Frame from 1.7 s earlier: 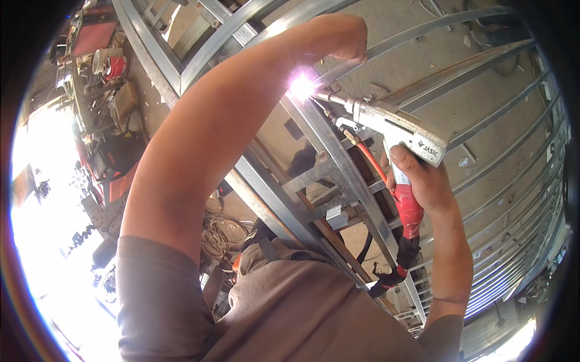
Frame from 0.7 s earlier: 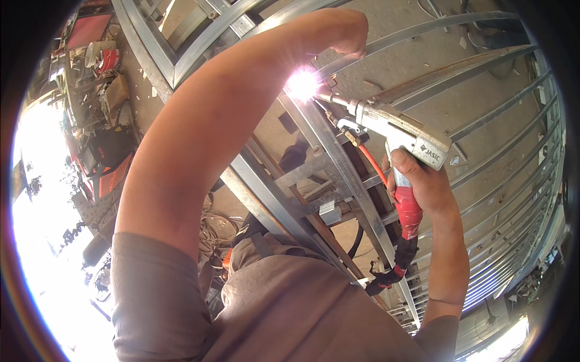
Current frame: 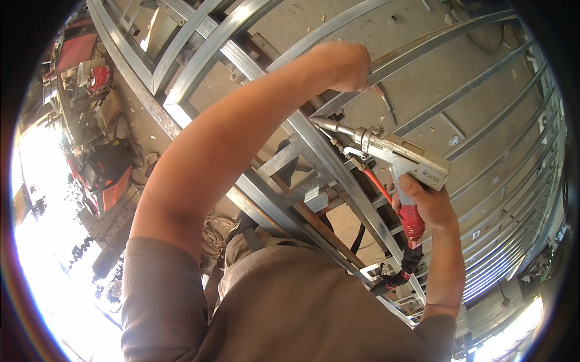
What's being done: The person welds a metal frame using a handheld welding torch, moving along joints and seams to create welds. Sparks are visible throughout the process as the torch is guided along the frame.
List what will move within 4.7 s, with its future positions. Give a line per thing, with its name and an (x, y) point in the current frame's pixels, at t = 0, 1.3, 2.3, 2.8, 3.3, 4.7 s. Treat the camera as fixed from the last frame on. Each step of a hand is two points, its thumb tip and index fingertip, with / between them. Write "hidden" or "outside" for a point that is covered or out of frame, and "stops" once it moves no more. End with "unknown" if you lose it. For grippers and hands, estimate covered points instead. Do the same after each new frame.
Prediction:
handheld laser welding torch with red grip: (404, 158) (406, 168) (415, 204) (416, 203) (418, 205) (423, 235)
left hand: (364, 88)/(359, 74) (360, 88)/(361, 73) (388, 125)/(388, 115) (388, 127)/(393, 116) (386, 126)/(394, 117) (401, 169)/(398, 155)
right hand: (401, 178)/(393, 166) (399, 188)/(393, 174) (409, 223)/(403, 207) (409, 224)/(404, 207) (410, 224)/(405, 209) (418, 250)/(416, 238)

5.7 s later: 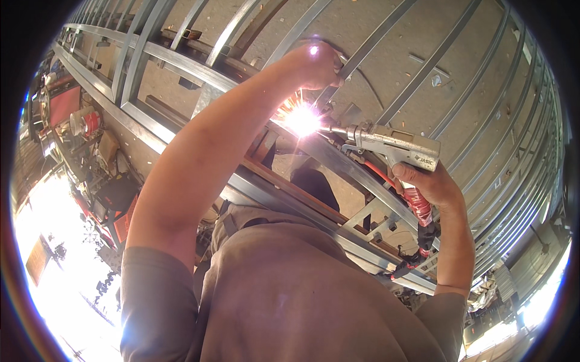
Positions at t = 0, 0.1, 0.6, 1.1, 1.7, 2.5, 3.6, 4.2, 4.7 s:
handheld laser welding torch with red grip: (398, 148) (398, 148) (414, 155) (423, 178) (420, 177) (423, 181) (439, 205) stops
left hand: (337, 85)/(336, 67) (337, 84)/(334, 66) (344, 69)/(339, 54) (373, 117)/(365, 103) (371, 116)/(366, 95) (369, 114)/(368, 93) (397, 149)/(390, 130) (393, 147)/(388, 127) (394, 146)/(385, 131)
right hand: (394, 169)/(386, 149) (394, 170)/(387, 150) (412, 175)/(404, 162) (420, 197)/(414, 188) (418, 197)/(409, 180) (422, 199)/(415, 190) (436, 222)/(429, 202) (436, 223)/(428, 203) (437, 224)/(430, 212)

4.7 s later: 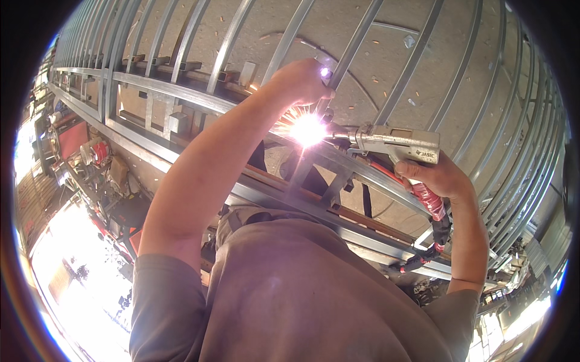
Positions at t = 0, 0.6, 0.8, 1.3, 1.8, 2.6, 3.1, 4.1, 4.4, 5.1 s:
handheld laser welding torch with red grip: (399, 145) (412, 153) (424, 175) (189, 153) (158, 122) (166, 126) (169, 126) (194, 143) (196, 143) (184, 168)
left hand: (330, 95)/(319, 84) (329, 80)/(322, 64) (235, 57)/(228, 43) (183, 112)/(156, 100) (186, 114)/(161, 102) (186, 116)/(164, 102) (186, 115)/(162, 102) (187, 115)/(161, 103) (188, 115)/(161, 102) (169, 121)/(144, 113)
right hand: (396, 166)/(391, 157) (409, 174)/(406, 156) (420, 201)/(417, 175) (183, 188)/(210, 161) (166, 139)/(153, 111) (177, 139)/(160, 111) (179, 142)/(164, 112) (214, 165)/(181, 131) (214, 165)/(185, 129) (189, 189)/(180, 149)

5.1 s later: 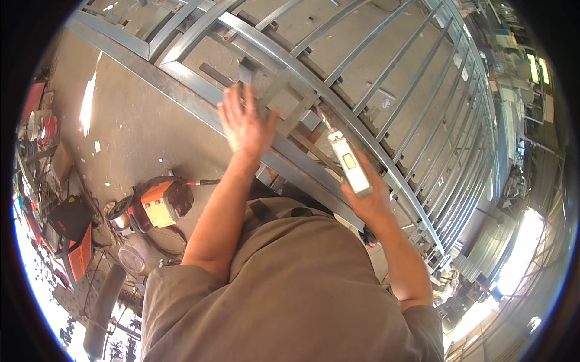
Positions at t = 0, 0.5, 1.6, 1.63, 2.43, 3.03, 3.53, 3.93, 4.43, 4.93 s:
handheld laser welding torch with red grip: (350, 165) (334, 119) (319, 114) (319, 115) (321, 116) (343, 118) (347, 141) (346, 142) (347, 144) (357, 144)
left hand: (275, 110)/(243, 85) (207, 112)/(199, 129) (205, 112)/(199, 132) stops
right hand: (343, 184)/(356, 148) (333, 143)/(325, 132) (319, 136)/(312, 132) (319, 137)/(311, 130) (320, 140)/(313, 133) (343, 144)/(337, 137) (349, 164)/(345, 158) (348, 165)/(344, 159) (348, 167)/(346, 162) (356, 165)/(351, 159)

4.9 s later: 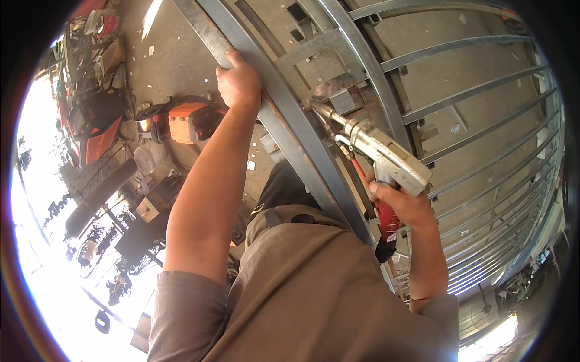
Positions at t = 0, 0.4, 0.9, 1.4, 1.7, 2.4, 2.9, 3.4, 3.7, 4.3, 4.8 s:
handheld laser welding torch with red grip: (387, 158) (361, 108) (355, 103) (354, 105) (361, 113) (433, 343) (450, 282) (448, 248) stops
left hand: (229, 50)/(222, 70) (231, 51)/(225, 71) (233, 50)/(228, 71) (234, 49)/(221, 71) (236, 50)/(228, 71) (224, 45)/(226, 53) (426, 206)/(432, 187) (435, 197)/(435, 178) (437, 201)/(437, 182) stops
right hand: (372, 183)/(371, 172) (346, 138)/(342, 120) (340, 132)/(339, 125) (337, 133)/(335, 114) (342, 143)/(342, 126) (414, 344)/(424, 339) (439, 295)/(446, 281) (438, 261)/(438, 252) stops

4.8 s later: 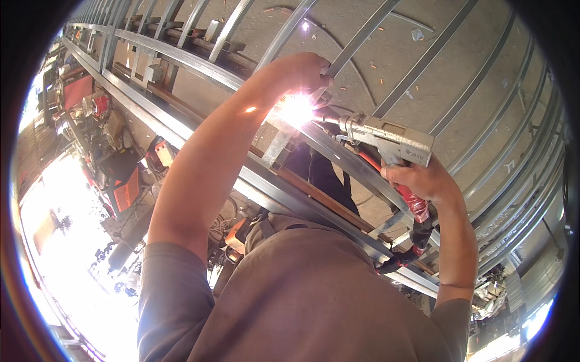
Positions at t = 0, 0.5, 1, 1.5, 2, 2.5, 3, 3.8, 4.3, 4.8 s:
handheld laser welding torch with red grip: (392, 141) (395, 144) (427, 174) (423, 173) (424, 175) (425, 177) (426, 179) (443, 204) stops
left hand: (330, 82)/(325, 68) (330, 81)/(324, 70) (378, 101)/(373, 80) (377, 110)/(372, 89) (374, 108)/(373, 85) (373, 108)/(373, 85) (373, 108)/(372, 85) (407, 147)/(408, 123) (406, 143)/(406, 120) (405, 142)/(404, 123)
right hand: (383, 173)/(382, 158) (386, 175)/(383, 159) (420, 204)/(418, 187) (416, 203)/(411, 178) (416, 203)/(410, 174) (416, 205)/(413, 186) (418, 209)/(415, 190) (435, 232)/(433, 216) stops

